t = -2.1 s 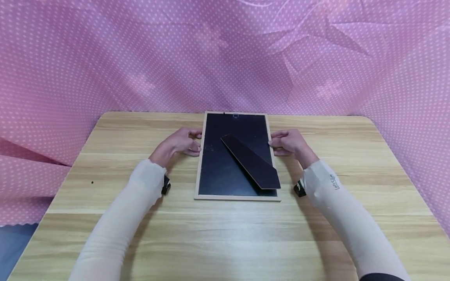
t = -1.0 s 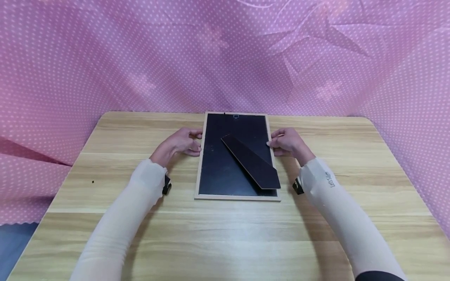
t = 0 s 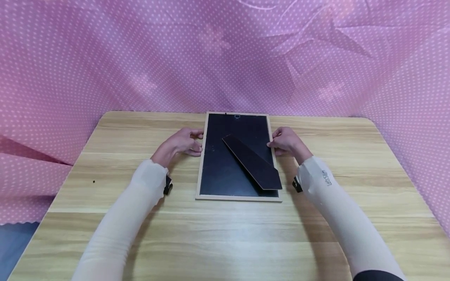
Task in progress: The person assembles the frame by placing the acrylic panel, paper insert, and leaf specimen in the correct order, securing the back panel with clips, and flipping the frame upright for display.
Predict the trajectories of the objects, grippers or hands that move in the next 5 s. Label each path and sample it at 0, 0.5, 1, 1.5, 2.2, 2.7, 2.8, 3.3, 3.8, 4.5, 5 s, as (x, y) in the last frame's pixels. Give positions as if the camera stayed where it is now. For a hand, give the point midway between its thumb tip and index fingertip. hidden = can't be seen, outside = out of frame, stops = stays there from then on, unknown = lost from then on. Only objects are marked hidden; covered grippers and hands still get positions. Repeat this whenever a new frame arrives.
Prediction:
right hand: (267, 142) (267, 142) (267, 143) (267, 142) (267, 142) (266, 137) (266, 136) stops

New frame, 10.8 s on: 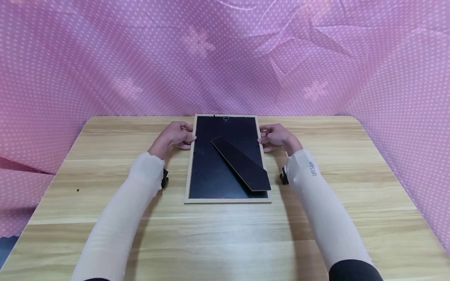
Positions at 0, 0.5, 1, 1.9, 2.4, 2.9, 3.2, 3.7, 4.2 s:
left hand: (192, 134) (193, 134) (192, 134) (192, 135) (192, 134) (201, 127) (207, 125) (214, 125) (218, 124)

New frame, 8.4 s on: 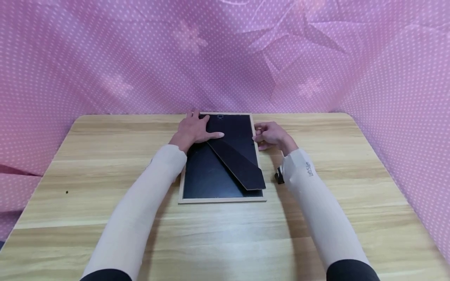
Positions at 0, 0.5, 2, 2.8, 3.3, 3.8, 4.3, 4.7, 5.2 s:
wooden picture frame with black back and stand: (221, 155) (221, 155) (221, 155) (222, 156) (222, 153) (222, 147) (223, 137) (223, 128) (223, 118)
left hand: (211, 124) (204, 123) (182, 145) (181, 145) (181, 142) (179, 135) (178, 126) (177, 118) (176, 110)
right hand: (250, 132) (251, 133) (253, 143) (253, 143) (254, 141) (255, 134) (259, 126) (260, 118) (261, 109)

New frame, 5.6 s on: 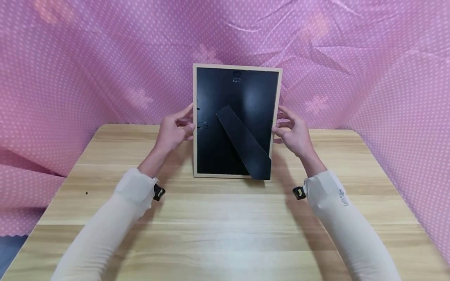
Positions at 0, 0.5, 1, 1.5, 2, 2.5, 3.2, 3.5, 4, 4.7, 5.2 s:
wooden picture frame with black back and stand: (235, 125) (236, 119) (236, 115) (237, 112) (238, 111) (239, 111) (239, 112) (239, 114) (239, 119) (238, 127) (238, 128)
left hand: (191, 115) (191, 111) (191, 109) (190, 108) (189, 108) (190, 108) (190, 110) (191, 114) (189, 123) (188, 131) (188, 132)
right hand: (271, 118) (272, 114) (273, 110) (273, 110) (274, 108) (275, 108) (260, 139) (257, 149) (256, 157) (257, 165) (256, 170)

